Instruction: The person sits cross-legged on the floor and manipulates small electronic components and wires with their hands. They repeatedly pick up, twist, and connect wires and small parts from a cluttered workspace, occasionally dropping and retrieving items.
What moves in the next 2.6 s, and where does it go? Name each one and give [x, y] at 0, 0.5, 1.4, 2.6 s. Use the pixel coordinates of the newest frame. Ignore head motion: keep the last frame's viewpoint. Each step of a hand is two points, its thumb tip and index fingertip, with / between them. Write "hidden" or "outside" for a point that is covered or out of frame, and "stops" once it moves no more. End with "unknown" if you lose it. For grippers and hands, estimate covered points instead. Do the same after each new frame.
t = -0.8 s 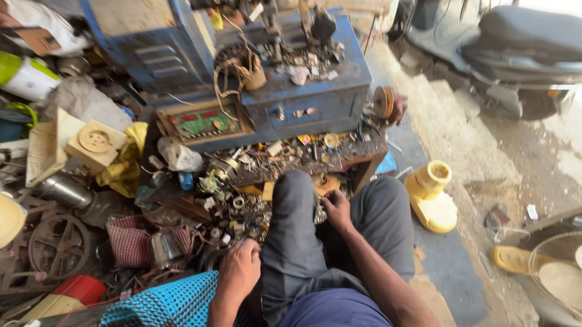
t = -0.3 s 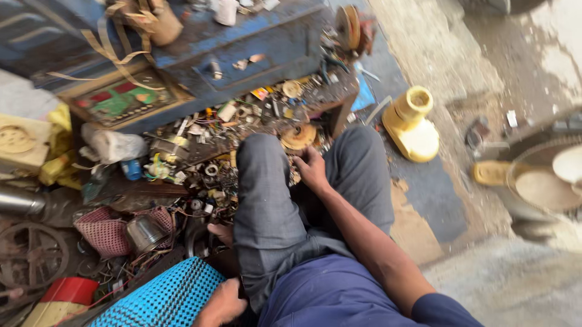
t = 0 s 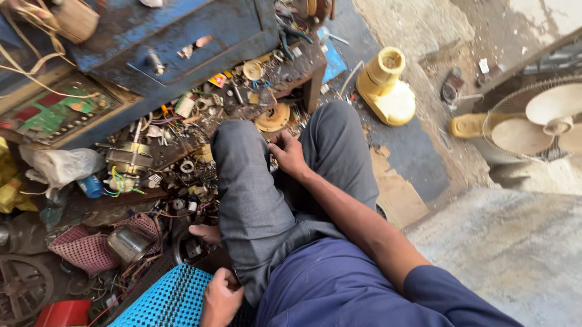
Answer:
small metal part: [274, 143] [271, 140] [261, 146] [256, 140]
left hand: [246, 284]/[233, 282] [240, 282]/[235, 284] [238, 277]/[240, 267] [232, 301]/[234, 290]
right hand: [269, 143]/[273, 141] [267, 144]/[271, 143] [260, 145]/[265, 143] [252, 135]/[255, 133]

